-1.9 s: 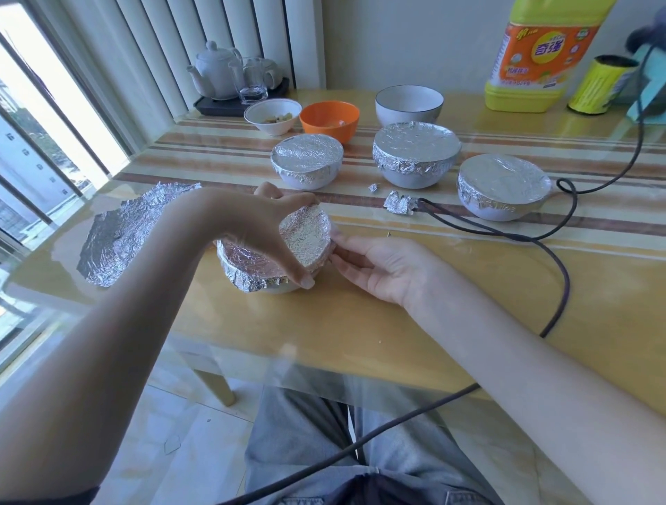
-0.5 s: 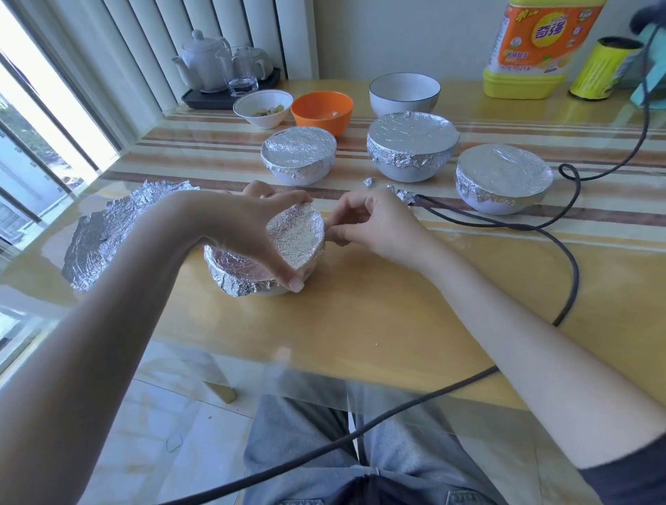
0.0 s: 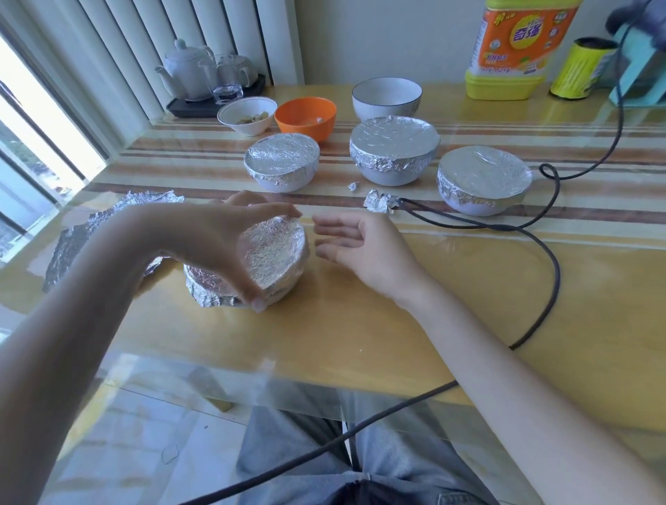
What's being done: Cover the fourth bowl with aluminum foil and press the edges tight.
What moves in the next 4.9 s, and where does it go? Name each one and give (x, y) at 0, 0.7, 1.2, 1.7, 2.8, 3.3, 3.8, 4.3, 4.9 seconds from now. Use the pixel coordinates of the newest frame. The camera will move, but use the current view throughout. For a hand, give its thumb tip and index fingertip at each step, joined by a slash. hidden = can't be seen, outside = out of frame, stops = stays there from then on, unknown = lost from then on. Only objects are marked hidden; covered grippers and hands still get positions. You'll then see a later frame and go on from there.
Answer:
white bowl covered with foil: (250, 262) (248, 264) (248, 263) (246, 264) (240, 269) stops
small torn foil scrap: hidden hidden (309, 245) (369, 243) stops
left hand: (261, 319)/(308, 212) (273, 317)/(314, 226) (275, 319)/(297, 218) (280, 318)/(300, 215) (291, 310)/(295, 209) (259, 327)/(311, 228) stops
right hand: (316, 252)/(313, 222) (304, 258)/(301, 236) (307, 249)/(307, 241) (285, 319)/(303, 240) (296, 293)/(315, 248) (293, 273)/(299, 257) (293, 270)/(302, 257) (312, 263)/(303, 248) (295, 294)/(312, 237)

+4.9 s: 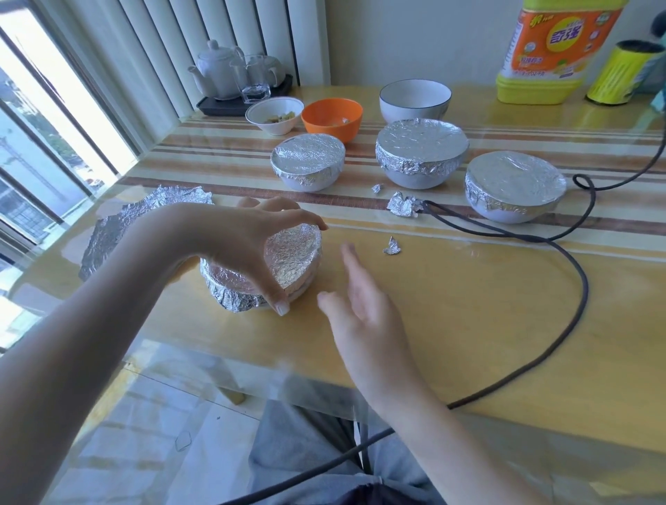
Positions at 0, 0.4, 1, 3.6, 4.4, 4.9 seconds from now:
white bowl covered with foil: (262, 267) (254, 270) (250, 270) (258, 259) (260, 259) (258, 254)
left hand: (286, 324)/(339, 227) (305, 308)/(314, 223) (263, 335)/(328, 224) (261, 316)/(327, 210) unknown
right hand: (318, 293)/(336, 237) (349, 255)/(341, 230) (328, 290)/(311, 256) (293, 272)/(300, 243) (343, 223)/(334, 204) (289, 197)/(284, 188)

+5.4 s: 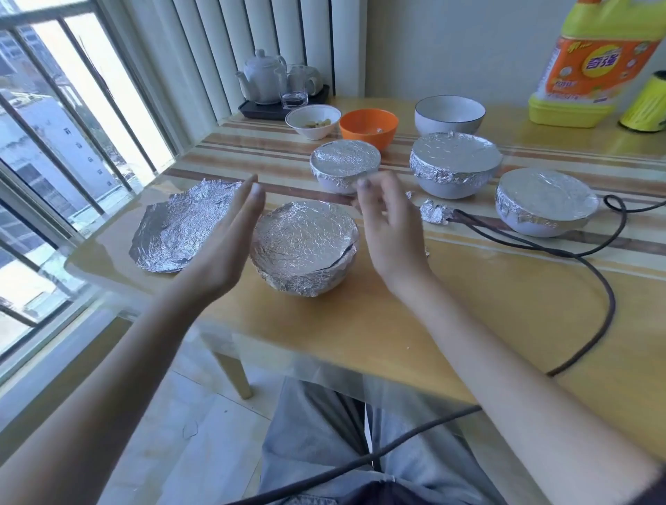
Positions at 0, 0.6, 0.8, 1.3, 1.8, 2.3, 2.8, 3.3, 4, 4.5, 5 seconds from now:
left hand: (264, 189)/(265, 170) (287, 306)/(351, 203) (286, 303)/(349, 200) (288, 306)/(350, 200) (289, 306)/(349, 200) (289, 311)/(349, 200) (288, 305)/(349, 198) (287, 305)/(347, 200) (293, 306)/(348, 196) (300, 317)/(322, 169) (313, 313)/(303, 168)
right hand: (362, 180)/(357, 191) (315, 275)/(307, 260) (321, 267)/(309, 262) (317, 288)/(317, 277) (321, 267)/(315, 261) (315, 281)/(315, 275) (325, 271)/(322, 266) (353, 249)/(344, 233) (374, 241)/(361, 209) (362, 272)/(365, 251) (363, 239)/(349, 222)

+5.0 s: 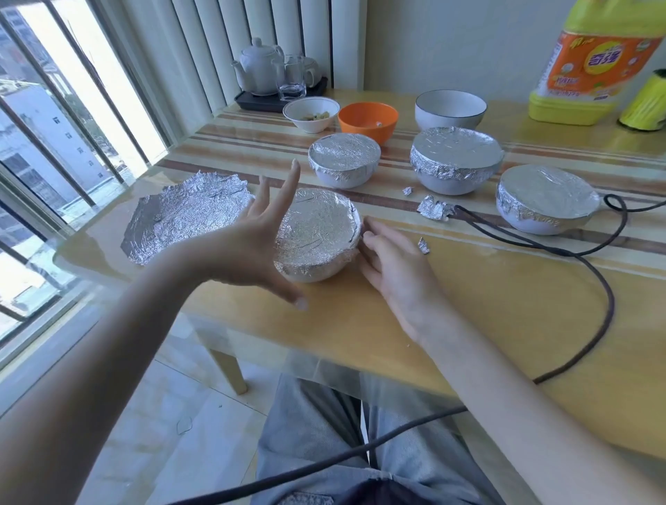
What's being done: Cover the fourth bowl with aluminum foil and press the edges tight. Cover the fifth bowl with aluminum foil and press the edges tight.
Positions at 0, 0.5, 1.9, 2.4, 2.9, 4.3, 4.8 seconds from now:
white bowl covered with foil: (312, 235) (308, 238) (308, 239) (305, 238) (303, 237) (263, 130) (263, 130)
left hand: (313, 310)/(303, 161) (318, 294)/(376, 192) (334, 288)/(362, 168) unknown
right hand: (364, 235)/(350, 217) (325, 274)/(359, 266) (355, 294)/(355, 251) unknown

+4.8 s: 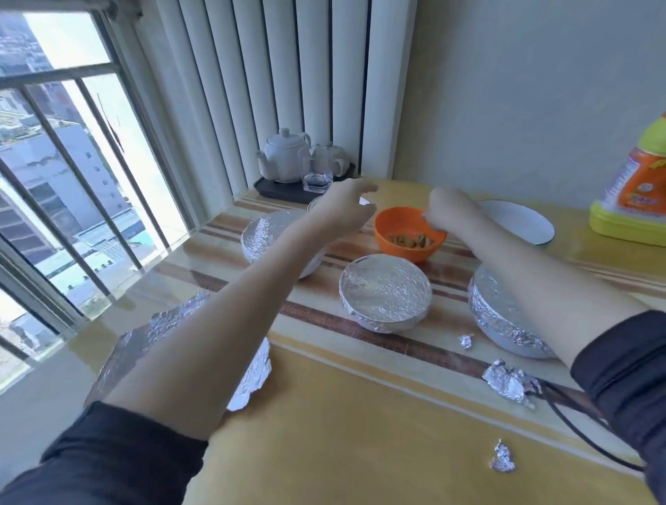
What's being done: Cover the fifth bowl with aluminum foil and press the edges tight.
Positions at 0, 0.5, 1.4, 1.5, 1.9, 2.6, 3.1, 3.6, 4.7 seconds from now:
orange plastic bowl: (410, 233) (397, 219) hidden hidden hidden hidden hidden hidden hidden
round aluminum foil sheet: (245, 370) (245, 370) (181, 378) (182, 383) (253, 384) (373, 422) (370, 431) (375, 438) (368, 434)
left hand: (368, 202)/(374, 183) (339, 192)/(351, 204) (255, 395)/(241, 409) (251, 386)/(241, 419) (216, 337)/(224, 346) (303, 390)/(274, 370) (314, 413)/(289, 399) (294, 376)/(293, 356) (331, 338)/(361, 355)
right hand: (433, 215)/(438, 213) (438, 186)/(433, 198) (435, 353)/(429, 379) (436, 352)/(424, 378) (399, 324)/(390, 320) (394, 382)/(418, 340) (419, 376)/(402, 365) (489, 350)/(452, 312) (395, 353)/(370, 337)

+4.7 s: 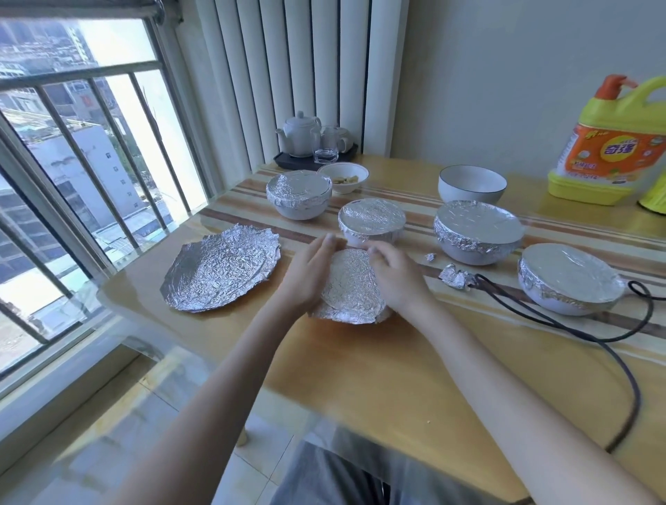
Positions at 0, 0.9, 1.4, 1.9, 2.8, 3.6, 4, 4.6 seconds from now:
round aluminum foil sheet: (352, 284) (353, 286) (361, 290) (357, 291) (366, 296) (365, 292) (369, 295) (360, 297)
left hand: (331, 233)/(351, 250) (332, 242)/(352, 254) (325, 247)/(338, 265) (330, 246)/(351, 250) (351, 245)/(374, 256) (393, 338)/(362, 235) (394, 318)/(354, 226) (328, 257)/(349, 260)
right hand: (373, 245)/(358, 240) (365, 245)/(347, 243) (395, 227)/(357, 247) (388, 262)/(377, 245) (397, 269)/(391, 255) (390, 268)/(386, 249) (436, 258)/(395, 256) (406, 276)/(389, 261)

